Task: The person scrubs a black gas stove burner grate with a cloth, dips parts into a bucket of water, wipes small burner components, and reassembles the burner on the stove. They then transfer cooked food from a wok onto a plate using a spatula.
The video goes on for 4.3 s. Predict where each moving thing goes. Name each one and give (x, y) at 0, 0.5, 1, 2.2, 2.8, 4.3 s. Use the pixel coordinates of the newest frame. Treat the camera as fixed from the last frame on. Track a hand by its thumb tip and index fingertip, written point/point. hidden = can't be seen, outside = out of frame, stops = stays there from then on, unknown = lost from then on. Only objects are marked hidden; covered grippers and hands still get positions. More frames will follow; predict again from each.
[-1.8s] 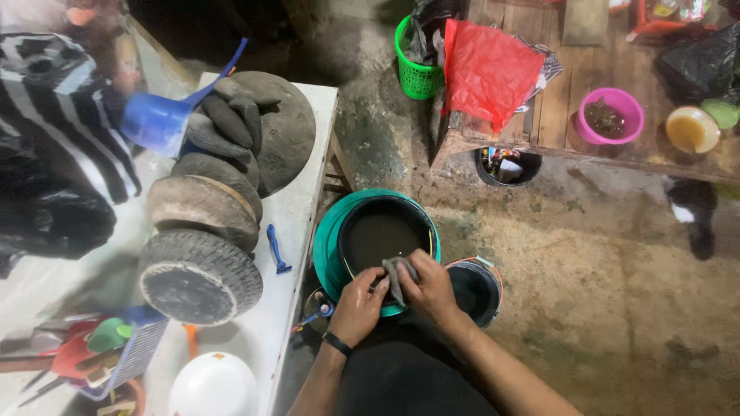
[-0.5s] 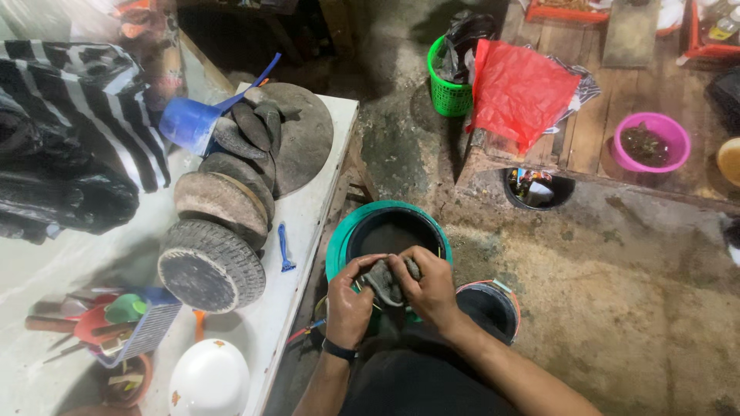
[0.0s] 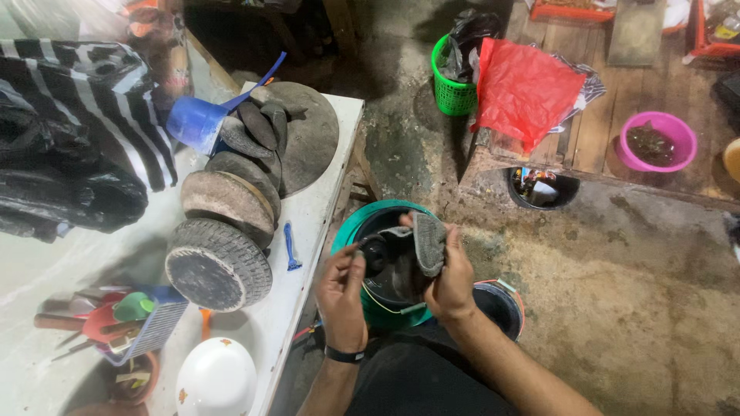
gray cleaning cloth: (427, 244) (407, 273) (419, 253) (400, 243) (401, 275) (385, 237)
small round black burner cap: (372, 254) (394, 275) (379, 264) (365, 258) (420, 252) hidden
left hand: (361, 260)/(365, 261) (394, 286)/(390, 278) (368, 274)/(366, 276) (375, 273)/(375, 268) (394, 289)/(394, 282) (373, 240)/(375, 229)
right hand: (456, 227)/(419, 219) (404, 232)/(404, 261) (437, 219)/(408, 228) (382, 285)/(363, 258) (429, 243)/(397, 229) (373, 220)/(371, 205)

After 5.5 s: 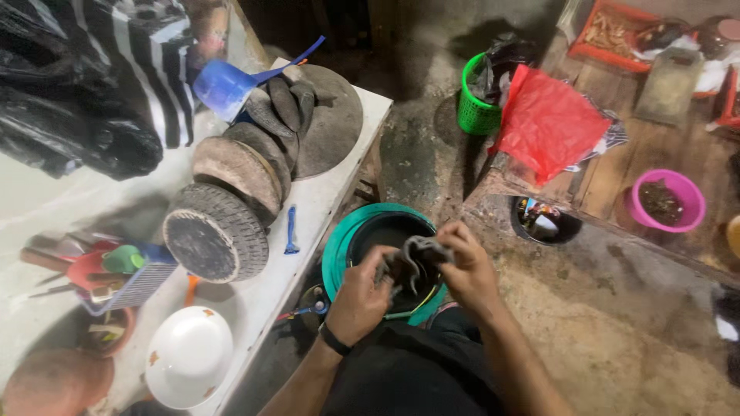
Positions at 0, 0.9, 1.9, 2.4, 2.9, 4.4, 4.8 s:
gray cleaning cloth: (414, 260) (419, 293) (426, 262) (459, 258) (399, 347) outside outside
small round black burner cap: hidden hidden (445, 286) hidden hidden outside outside
left hand: (394, 275)/(397, 257) (408, 277)/(398, 284) (434, 298)/(433, 278) (452, 291)/(443, 264) (402, 327)/(387, 325) outside outside
right hand: (427, 258)/(423, 252) (433, 275)/(431, 282) (439, 283)/(437, 272) (482, 251)/(473, 247) (417, 294)/(412, 288) outside outside

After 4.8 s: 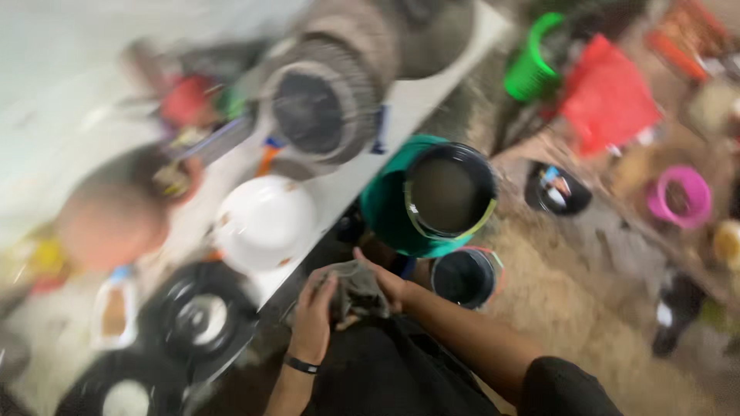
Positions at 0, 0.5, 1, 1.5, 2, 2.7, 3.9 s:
gray cleaning cloth: (357, 290) (526, 279) (551, 270) (545, 270) (521, 273) (530, 260) (524, 254)
small round black burner cap: hidden hidden hidden hidden (474, 222) (477, 199) (480, 190)
left hand: (333, 281)/(343, 271) (481, 247)/(474, 228) (467, 270)/(465, 268) (471, 248)/(472, 232) (481, 229)/(475, 216) (486, 205)/(480, 195) (468, 203)/(480, 200)
right hand: (359, 254)/(337, 277) (535, 256)/(524, 256) (553, 247)/(542, 247) (549, 250)/(540, 249) (536, 254)/(523, 252) (553, 244)/(537, 239) (538, 257)/(551, 254)

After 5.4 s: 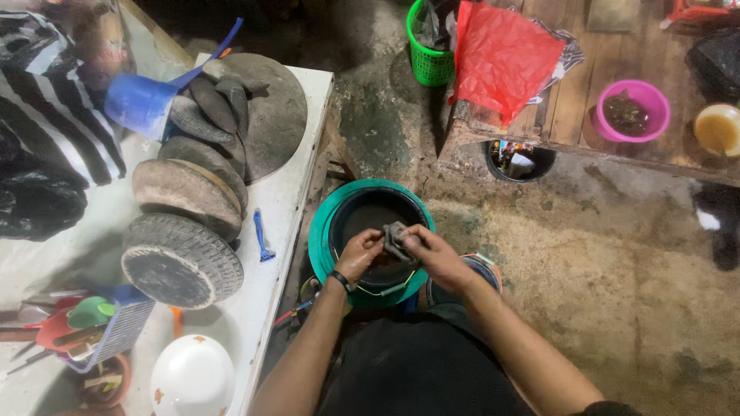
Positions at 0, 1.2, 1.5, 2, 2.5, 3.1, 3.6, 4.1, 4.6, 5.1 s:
gray cleaning cloth: (398, 240) (410, 239) (391, 256) (387, 224) (383, 243) (389, 228) (373, 218) (402, 212) (378, 207) (394, 218)
small round black burner cap: (382, 243) (384, 246) (379, 242) (371, 236) (363, 230) (367, 225) (366, 226) (365, 227) (371, 233) (373, 224)
left hand: (385, 241)/(386, 239) (370, 239)/(385, 234) (378, 241)/(396, 246) (370, 228)/(370, 217) (351, 222)/(366, 218) (355, 222)/(359, 220) (354, 213)/(378, 225) (346, 214)/(367, 211) (353, 210)/(374, 205) (355, 211)/(369, 198)
right hand: (407, 238)/(401, 238) (415, 219)/(407, 215) (389, 233)/(403, 238) (382, 267)/(372, 237) (390, 234)/(393, 216) (393, 218)/(391, 209) (384, 242)/(368, 218) (419, 207)/(414, 194) (389, 222)/(384, 207) (391, 213)/(386, 209)

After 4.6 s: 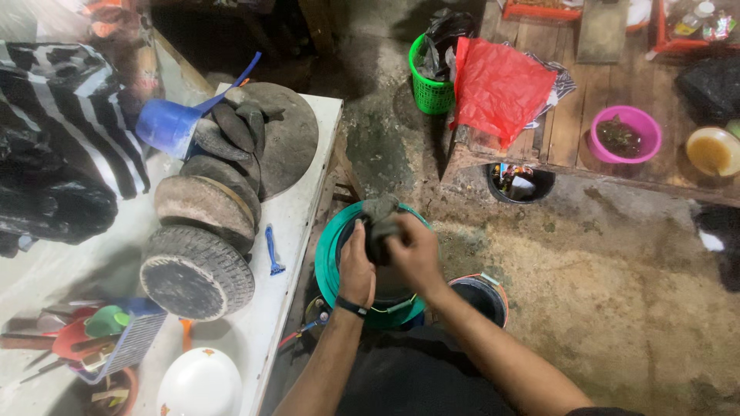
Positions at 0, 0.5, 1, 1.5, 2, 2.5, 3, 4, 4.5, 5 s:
gray cleaning cloth: (380, 222) (397, 232) (404, 230) (399, 235) (403, 223) (396, 247) (436, 220) (371, 281) outside (270, 363)
small round black burner cap: (375, 247) (376, 238) (385, 234) (384, 235) (384, 231) (380, 218) (401, 224) (270, 301) stops
left hand: (356, 225)/(376, 220) (358, 225)/(371, 213) (385, 237)/(375, 227) (376, 235)/(376, 229) (377, 223)/(378, 218) (370, 217)/(382, 200) (385, 235)/(381, 241) (380, 299)/(372, 291) outside outside
right hand: (392, 236)/(386, 221) (393, 227)/(388, 224) (404, 221)/(395, 216) (407, 244)/(395, 231) (401, 230)/(397, 221) (408, 248)/(400, 224) (446, 203)/(450, 190) (374, 276)/(364, 268) (313, 394)/(306, 392) (269, 377)/(259, 348)

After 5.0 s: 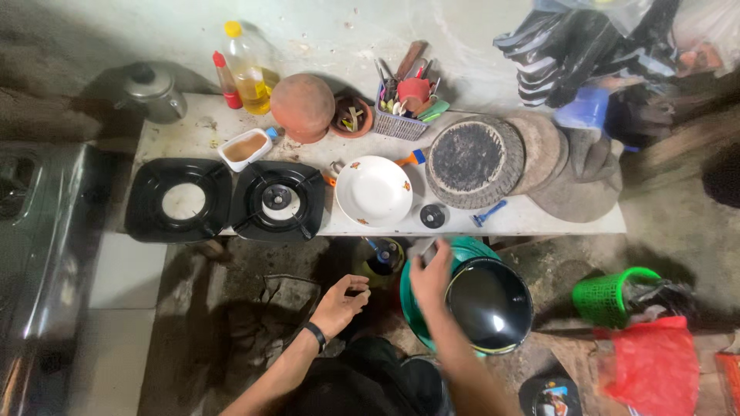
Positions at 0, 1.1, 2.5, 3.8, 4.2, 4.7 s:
gray cleaning cloth: (425, 250) (431, 186) (437, 212) (436, 261) (257, 302) (70, 409)
small round black burner cap: (432, 216) hidden (398, 210) (428, 227) hidden hidden
left hand: (367, 294)/(366, 282) (425, 220)/(433, 200) (409, 179)/(414, 190) (390, 265)/(379, 261) (247, 320)/(239, 314) outside
right hand: (414, 253)/(435, 237) (436, 219)/(434, 192) (461, 202)/(445, 194) (432, 252)/(434, 236) (274, 289)/(265, 281) (45, 385)/(22, 412)

